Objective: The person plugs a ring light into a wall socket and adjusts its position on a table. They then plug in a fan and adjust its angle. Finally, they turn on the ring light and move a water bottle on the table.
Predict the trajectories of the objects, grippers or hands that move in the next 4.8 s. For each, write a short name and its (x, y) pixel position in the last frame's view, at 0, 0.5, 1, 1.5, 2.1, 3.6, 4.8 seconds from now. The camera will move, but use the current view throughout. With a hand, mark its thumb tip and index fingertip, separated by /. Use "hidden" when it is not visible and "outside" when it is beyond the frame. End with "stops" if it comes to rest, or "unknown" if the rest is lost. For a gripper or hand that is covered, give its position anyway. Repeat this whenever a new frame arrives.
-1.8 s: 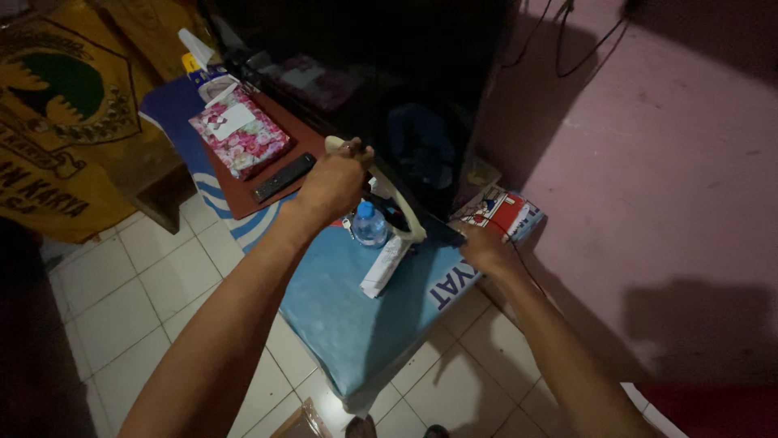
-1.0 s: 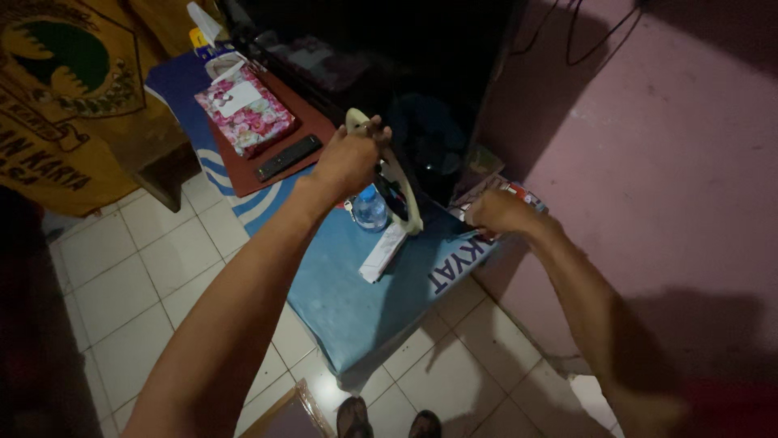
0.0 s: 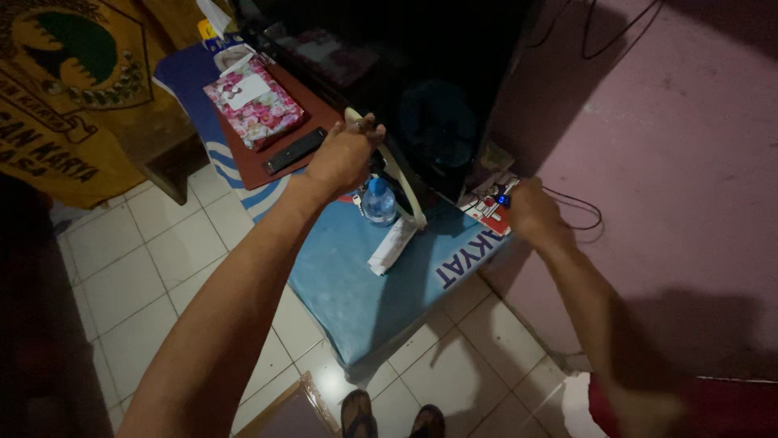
white ring light: (387, 169) (389, 171) (404, 161) (405, 151) stops
black cable with inline switch: (502, 198) (493, 216) (488, 225) (470, 230) (466, 228) hidden (457, 231)
long white box: (393, 245) (393, 245) (393, 245) (393, 245) (393, 245) (393, 245) (408, 251)
left hand: (358, 164)/(382, 127) (364, 166)/(388, 129) (423, 155)/(414, 108) (441, 144)/(411, 90) (440, 146)/(414, 93) (367, 164)/(358, 145) (396, 250)/(388, 240)
right hand: (511, 212)/(511, 203) (503, 227)/(494, 214) (491, 230)/(487, 227) (464, 226)/(463, 230) (456, 227)/(461, 240) (441, 211)/(461, 195) (436, 188)/(454, 190)

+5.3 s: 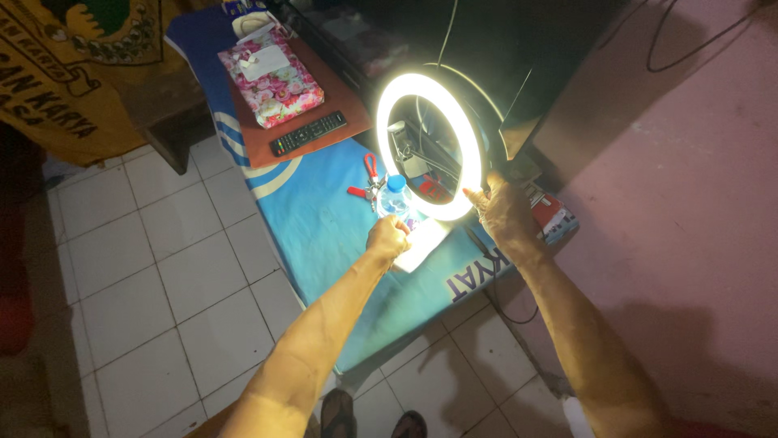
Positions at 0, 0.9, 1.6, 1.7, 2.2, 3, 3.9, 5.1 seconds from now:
long white box: (421, 245) (427, 250) (436, 242) (436, 239) (422, 231) stops
left hand: (410, 246)/(408, 237) (411, 246)/(416, 242) (420, 236)/(429, 234) (423, 231)/(428, 232) (424, 244)/(423, 240) (424, 244)/(426, 243) (410, 207)/(385, 180) (354, 213)/(350, 203)
right hand: (463, 193)/(481, 197) (464, 193)/(480, 197) (464, 194)/(482, 198) (464, 193)/(481, 200) (464, 195)/(480, 202) (461, 195)/(476, 197) (463, 203)/(472, 196) (480, 237)/(493, 241)

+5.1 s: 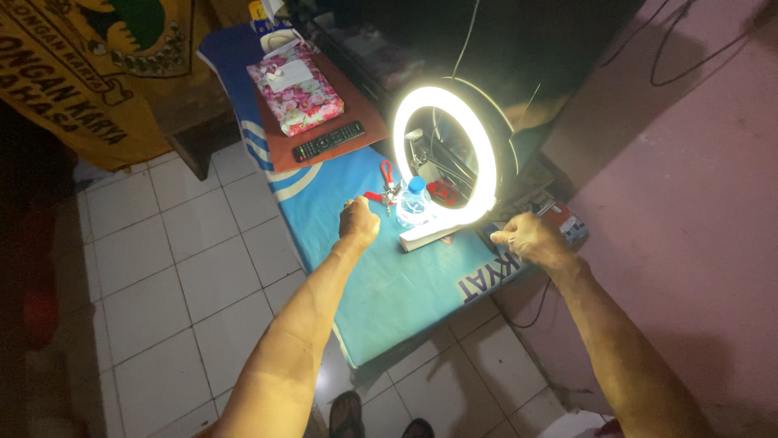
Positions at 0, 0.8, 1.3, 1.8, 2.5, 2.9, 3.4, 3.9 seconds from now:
keys with red straps: (385, 192) (389, 185) (372, 172) stops
left hand: (370, 215)/(366, 206) (387, 197)/(396, 181) (380, 184)/(365, 172) (371, 173)/(366, 161) (330, 95)/(328, 76) (248, 46)/(245, 15) (147, 29)/(152, 3) outside
right hand: (492, 238)/(504, 243) (446, 257)/(455, 262) (452, 259)/(458, 265) (465, 273)/(461, 251) (479, 155)/(474, 132) (474, 119)/(463, 99) (356, 88)/(352, 76) outside

